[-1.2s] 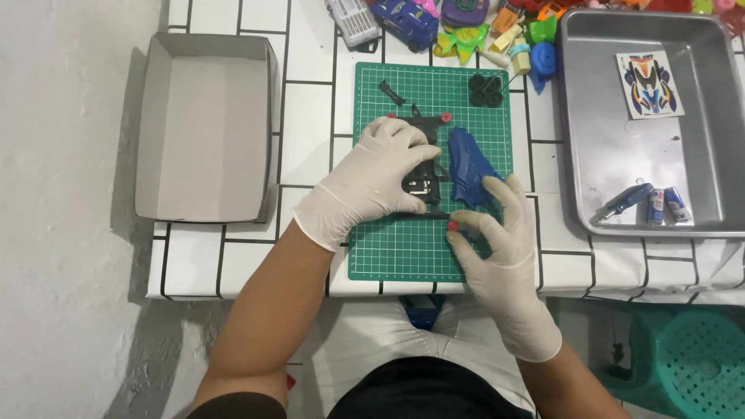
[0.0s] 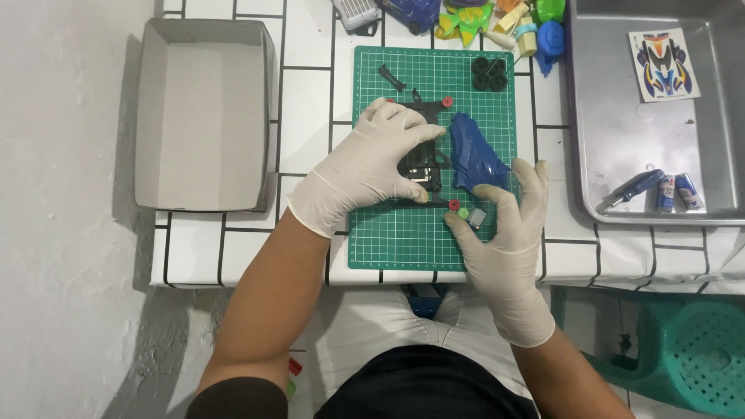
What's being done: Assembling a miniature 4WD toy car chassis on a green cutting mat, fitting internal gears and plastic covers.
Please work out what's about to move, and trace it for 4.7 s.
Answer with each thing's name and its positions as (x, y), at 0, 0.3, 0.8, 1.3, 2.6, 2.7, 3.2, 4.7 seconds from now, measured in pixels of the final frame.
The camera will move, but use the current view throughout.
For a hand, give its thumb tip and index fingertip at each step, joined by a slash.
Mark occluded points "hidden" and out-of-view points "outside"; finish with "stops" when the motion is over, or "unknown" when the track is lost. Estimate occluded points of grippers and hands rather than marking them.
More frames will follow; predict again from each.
small red guide roller: hidden (384, 127) (403, 135) (423, 266) (392, 207) stops
left hand: (428, 203)/(442, 134) (376, 116)/(376, 107) (404, 139)/(402, 124) (427, 262)/(437, 252) (391, 225)/(387, 210) (391, 225)/(387, 211) (367, 215)/(371, 196) (349, 212)/(346, 207)
right hand: (450, 215)/(474, 194) (482, 211)/(491, 194) (482, 215)/(488, 199) (418, 278)/(431, 253) (394, 210)/(391, 201) (394, 212)/(393, 202) (386, 204)/(391, 205) (495, 165)/(485, 151)

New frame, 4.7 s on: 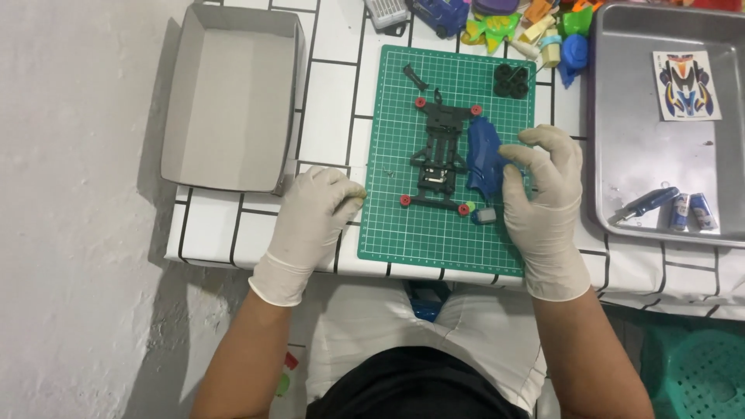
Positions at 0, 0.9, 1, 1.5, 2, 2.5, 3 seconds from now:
tiny metal screw: hidden (472, 73) (470, 67) (477, 88) (479, 90) (485, 92) (475, 100)
left hand: (363, 204)/(361, 198) (471, 74)/(464, 55) (467, 71)/(462, 52) (472, 94)/(470, 86) (477, 93)/(476, 82) (464, 113)/(462, 76) (464, 141)/(469, 98)
right hand: (511, 167)/(503, 152) (479, 83)/(487, 62) (477, 83)/(487, 58) (478, 85)/(485, 74) (482, 84)/(487, 80) (487, 85)/(491, 80) (482, 102)/(481, 92)

